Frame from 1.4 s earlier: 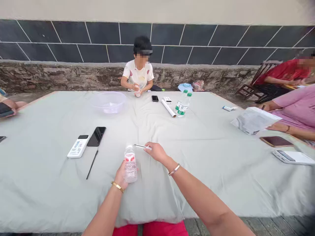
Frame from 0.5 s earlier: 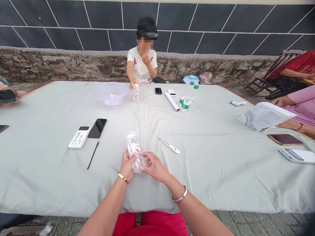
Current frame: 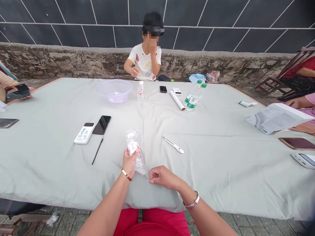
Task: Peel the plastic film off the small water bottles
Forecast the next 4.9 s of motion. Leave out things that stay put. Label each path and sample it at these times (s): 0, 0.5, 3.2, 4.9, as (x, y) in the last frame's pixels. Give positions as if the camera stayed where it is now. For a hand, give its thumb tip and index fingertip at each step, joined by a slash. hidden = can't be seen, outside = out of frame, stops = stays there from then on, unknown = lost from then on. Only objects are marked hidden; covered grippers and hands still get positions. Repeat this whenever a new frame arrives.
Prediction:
small water bottle with red label: (135, 153) (147, 157) (129, 154) (134, 148)
clear plastic film: (137, 157) (147, 160) (132, 156) (131, 155)
left hand: (138, 148)/(133, 147) (143, 154)/(139, 150) (125, 150)/(127, 150) (125, 142)/(131, 145)
right hand: (150, 180)/(152, 181) (148, 152)/(143, 151) unknown

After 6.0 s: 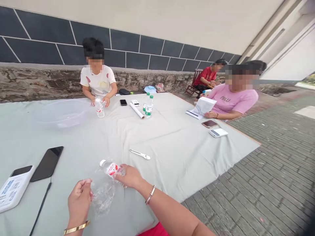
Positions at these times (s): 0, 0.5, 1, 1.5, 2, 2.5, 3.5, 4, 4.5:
small water bottle with red label: (113, 170) (119, 168) (125, 142) (123, 136) (120, 121) (120, 112) (101, 94) stops
clear plastic film: (102, 191) (87, 194) (88, 172) (78, 179) (66, 186) (82, 179) (85, 149) (85, 143) (76, 130)
left hand: (93, 178)/(92, 182) (61, 193)/(60, 196) (75, 195)/(73, 187) (95, 194)/(97, 191) (86, 199)/(90, 189) (94, 183)/(98, 185) (79, 147)/(82, 148) (86, 139)/(84, 139) unknown
right hand: (115, 177)/(120, 167) (121, 173)/(123, 174) (122, 151)/(127, 142) (120, 144)/(126, 137) (116, 127)/(122, 123) (119, 117)/(123, 115) (93, 140)/(90, 138) (94, 149)/(90, 138) (106, 158)/(98, 153)

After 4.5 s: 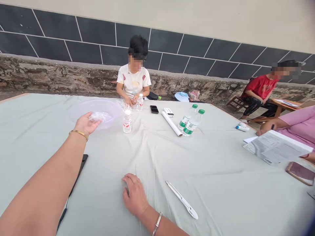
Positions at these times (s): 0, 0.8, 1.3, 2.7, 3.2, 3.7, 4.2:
small water bottle with red label: (127, 121) (127, 121) (127, 121) outside (121, 222) (124, 221) (123, 219)
white utility knife: (182, 200) (182, 200) (182, 200) (182, 200) (176, 196) (147, 193) outside
clear plastic film: (100, 143) (91, 117) stops
clear plastic film: (127, 121) (127, 121) (127, 121) (126, 232) (121, 219) (124, 218) (124, 215)
right hand: (128, 190)/(120, 180) (127, 187)/(122, 180) (127, 137)/(135, 131) (144, 217)/outside (179, 199)/(178, 195) (151, 194)/(148, 189) outside

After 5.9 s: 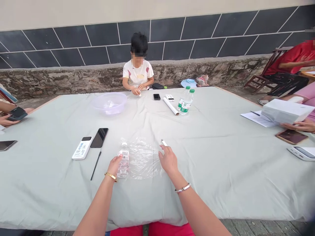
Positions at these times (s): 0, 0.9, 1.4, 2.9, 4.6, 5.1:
small water bottle with red label: hidden (130, 163) hidden (156, 131) stops
clear plastic film: (142, 159) (136, 159) (139, 164) (133, 168) (128, 196) (135, 179)
right hand: (159, 152)/(158, 146) (130, 168)/(129, 162) unknown

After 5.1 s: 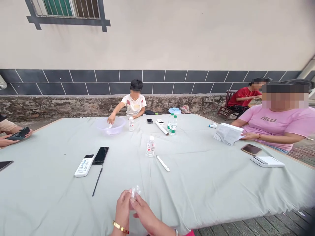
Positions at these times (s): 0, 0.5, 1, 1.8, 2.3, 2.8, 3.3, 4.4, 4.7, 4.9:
small water bottle with red label: (151, 147) (151, 147) (148, 135) (147, 129) stops
clear plastic film: (135, 193) (124, 186) (123, 172) (119, 141) (111, 127) stops
left hand: (132, 190)/(131, 195) (124, 170)/(125, 176) (124, 155)/(125, 160) (120, 132)/(119, 134) (129, 158)/(128, 153) (129, 161)/(127, 155) unknown
right hand: (131, 197)/(127, 195) (149, 163)/(150, 158) (145, 139)/(150, 137) (139, 147)/(138, 144) (138, 148)/(137, 146) (138, 147)/(137, 146) (138, 147)/(138, 147) (138, 147)/(137, 147) stops

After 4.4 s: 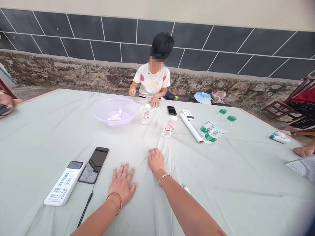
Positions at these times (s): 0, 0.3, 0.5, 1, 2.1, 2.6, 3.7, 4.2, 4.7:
small water bottle with red label: (146, 115) (146, 115) (146, 115) (146, 115) (155, 183) outside outside outside (151, 232)
white utility knife: (186, 188) (186, 188) (186, 188) (186, 188) (186, 188) (186, 188) (158, 204) (197, 208) (208, 225)
left hand: (135, 182)/(134, 169) (135, 183)/(133, 169) (134, 184)/(133, 169) (133, 184)/(133, 169) (127, 185)/(127, 175) outside/(146, 226) unknown
right hand: (151, 156)/(149, 153) (151, 157)/(148, 153) (150, 154)/(146, 151) (145, 140)/(144, 135) (145, 189)/(151, 180) outside (167, 227)/(161, 217) (203, 226)/(197, 209) (151, 227)/(152, 208)

